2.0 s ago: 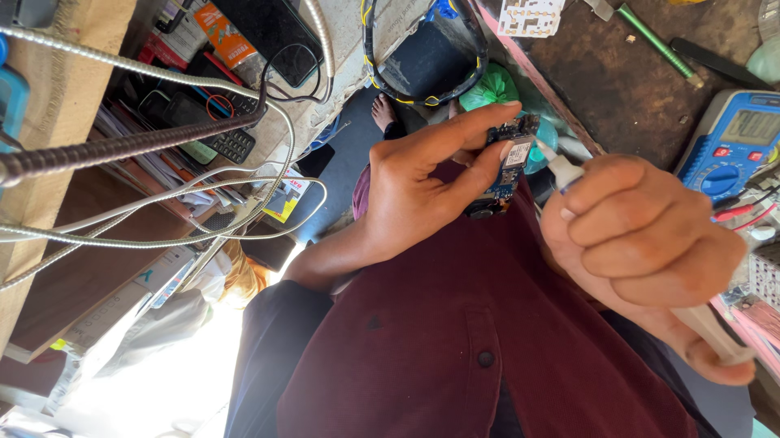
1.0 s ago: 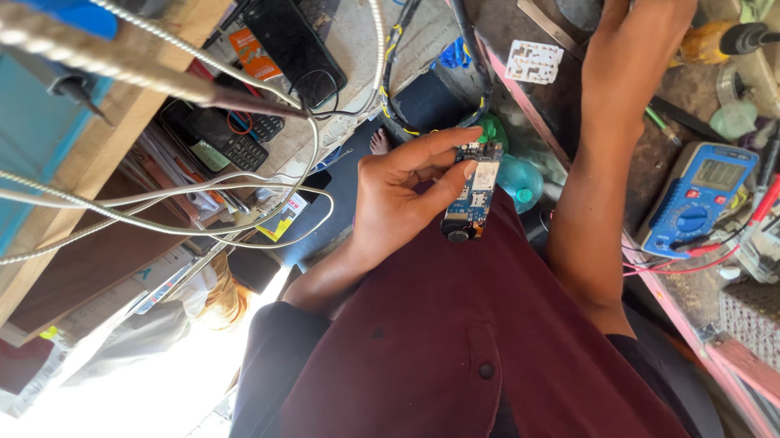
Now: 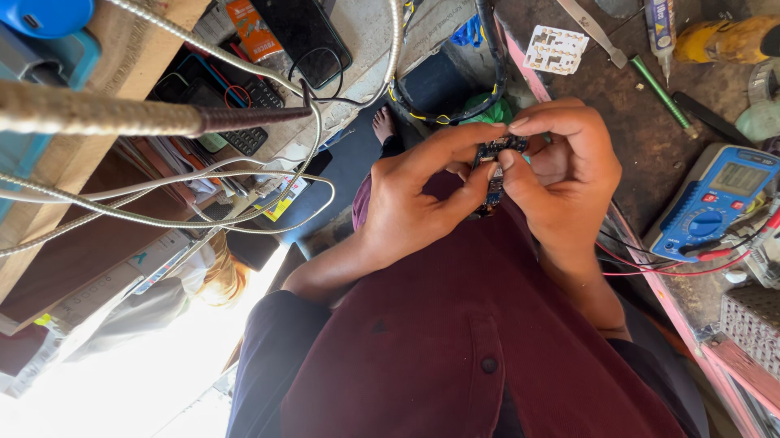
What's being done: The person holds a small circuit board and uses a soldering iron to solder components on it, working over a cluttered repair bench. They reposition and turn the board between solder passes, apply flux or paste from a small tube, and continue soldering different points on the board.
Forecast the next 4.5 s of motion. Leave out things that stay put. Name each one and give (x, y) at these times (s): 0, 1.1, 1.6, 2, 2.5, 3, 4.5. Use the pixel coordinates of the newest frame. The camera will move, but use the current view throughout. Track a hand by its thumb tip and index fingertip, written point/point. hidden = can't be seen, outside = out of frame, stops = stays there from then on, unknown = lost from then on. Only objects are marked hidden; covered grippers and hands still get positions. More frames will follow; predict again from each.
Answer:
small blue circuit board: (495, 174) (446, 239) (373, 291) (337, 331) (366, 313) (387, 293) (416, 312)
black tweezers: (711, 118) (711, 118) hidden hidden hidden hidden (453, 359)
left hand: (487, 164)/(490, 121) (436, 225)/(420, 201) (367, 287)/(345, 268) (327, 325)/(313, 308) (351, 302)/(337, 286) (372, 280)/(358, 263) (410, 305)/(391, 293)
right hand: (500, 155)/(523, 133) (477, 172)/(472, 161) (412, 196)/(407, 185) (634, 88)/(643, 76) (717, 101)/(718, 78) (765, 108)/outside (443, 325)/(470, 314)

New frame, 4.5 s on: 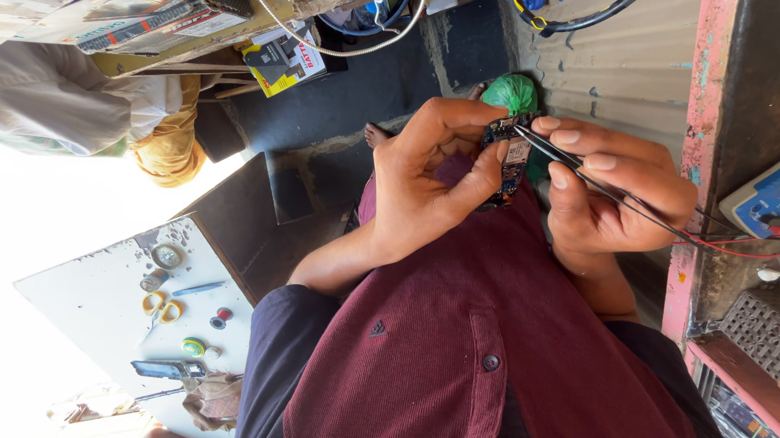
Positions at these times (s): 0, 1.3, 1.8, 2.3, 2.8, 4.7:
small blue circuit board: (509, 158) (518, 163) (519, 163) (518, 160) (517, 159) (446, 159)
black tweezers: (600, 185) (591, 226) (572, 232) (573, 227) (579, 227) outside
left hand: (501, 150)/(493, 120) (504, 157)/(497, 120) (505, 161)/(495, 127) (504, 157)/(494, 126) (503, 155)/(497, 121) (426, 130)/(424, 105)
right hand: (555, 170)/(608, 158) (546, 195)/(597, 194) (527, 200)/(565, 206) (531, 195)/(572, 200) (535, 191)/(576, 197) outside

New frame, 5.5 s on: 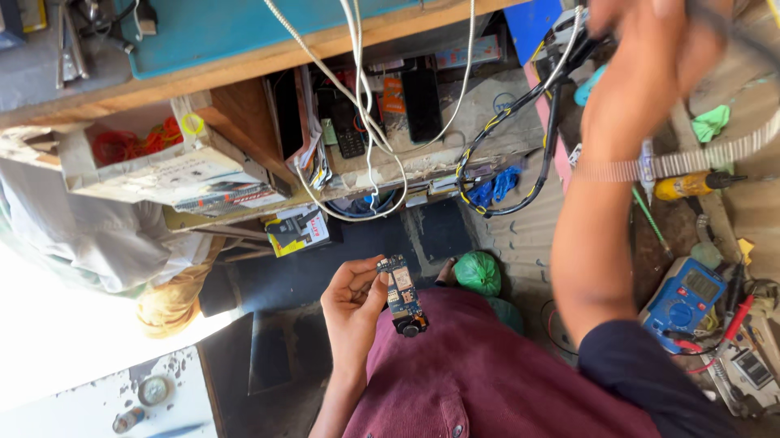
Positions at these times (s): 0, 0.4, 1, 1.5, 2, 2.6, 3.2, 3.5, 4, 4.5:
small blue circuit board: (402, 294) (406, 280) (286, 380) outside outside outside outside (225, 416) (295, 317) (372, 267)
green-handled soldering iron: (713, 22) (641, 187) (224, 379) (99, 401) (112, 393) (116, 395) (161, 293) (219, 270) (380, 314) (439, 294)
left hand: (384, 274)/(383, 261) (392, 260)/(391, 247) (263, 378)/(258, 369) outside outside/(233, 436) outside/(234, 437) outside (209, 420)/(196, 411) (282, 319)/(261, 308) (358, 268)/(341, 255)
right hand: (717, 29)/(686, 17) (685, 203)/(645, 194) (228, 390)/(210, 376) (102, 405)/(98, 406) (114, 401)/(117, 399) (118, 401)/(118, 402) (152, 283)/(170, 295) (213, 256)/(228, 273) (386, 327)/(377, 299) (438, 306)/(436, 289)

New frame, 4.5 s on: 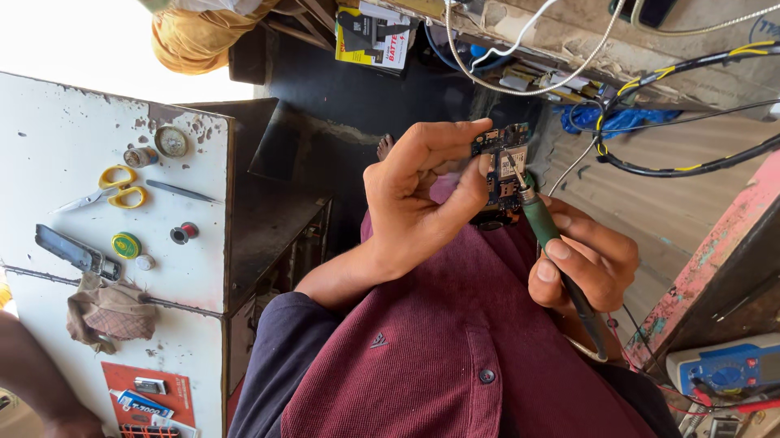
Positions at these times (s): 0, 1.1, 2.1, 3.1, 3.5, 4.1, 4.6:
small blue circuit board: (503, 174) (519, 173) stops
left hand: (483, 164)/(473, 135) (503, 164)/(491, 133) (503, 163)/(493, 134) (502, 162)/(493, 131) (505, 160)/(495, 130) (502, 162)/(492, 129) (500, 164)/(492, 133)

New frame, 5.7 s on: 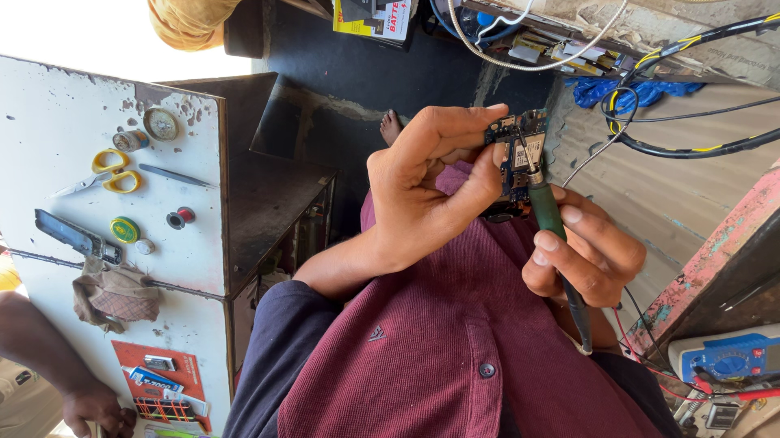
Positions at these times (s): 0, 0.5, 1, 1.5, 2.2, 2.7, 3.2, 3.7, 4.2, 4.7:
small blue circuit board: (517, 164) (515, 167) (415, 172) (282, 224) (252, 230) (247, 228) (226, 215) (301, 173) (388, 162) (403, 157)
green-handled soldering iron: (555, 237) (553, 239) (554, 192) (139, 111) (120, 108) (131, 103) (216, 50) (408, 203) (472, 211) (489, 204)
left hand: (497, 155)/(489, 121) (496, 157)/(485, 125) (396, 157)/(384, 131) (262, 220)/(251, 209) (234, 227)/(225, 217) (230, 225)/(223, 214) (210, 214)/(197, 202) (284, 169)/(257, 151) (366, 152)/(345, 132) (381, 147)/(361, 123)
right hand: (542, 246)/(549, 233) (543, 249)/(549, 236) (556, 222)/(561, 173) (128, 126)/(134, 122) (115, 124)/(127, 117) (125, 115)/(137, 111) (203, 24)/(224, 56) (414, 212)/(401, 165) (477, 224)/(474, 178) (495, 217)/(493, 170)

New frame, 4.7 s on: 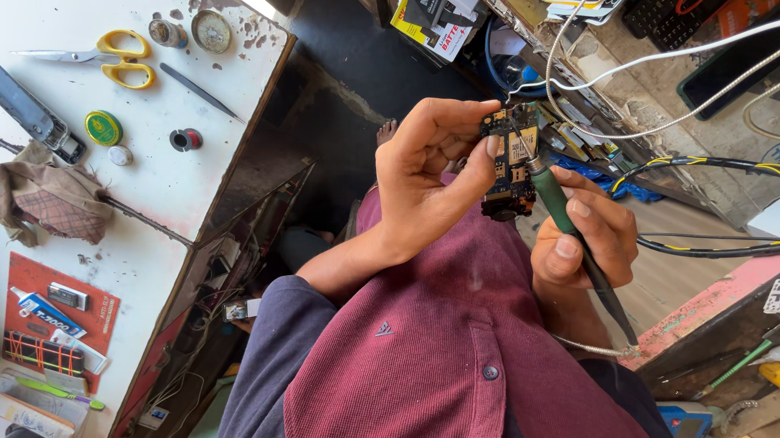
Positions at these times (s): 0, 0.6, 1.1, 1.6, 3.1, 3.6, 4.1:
green-handled soldering iron: (569, 231) (559, 233) (556, 234) (558, 237) (558, 247) stops
left hand: (491, 145)/(485, 116) (491, 142)/(485, 112) (492, 144)/(485, 118) (493, 147)/(485, 121) (503, 153)/(492, 120) stops
right hand: (574, 245)/(582, 202) (556, 239)/(563, 205) (554, 243)/(562, 210) (558, 247)/(566, 214) (555, 256)/(563, 227) stops

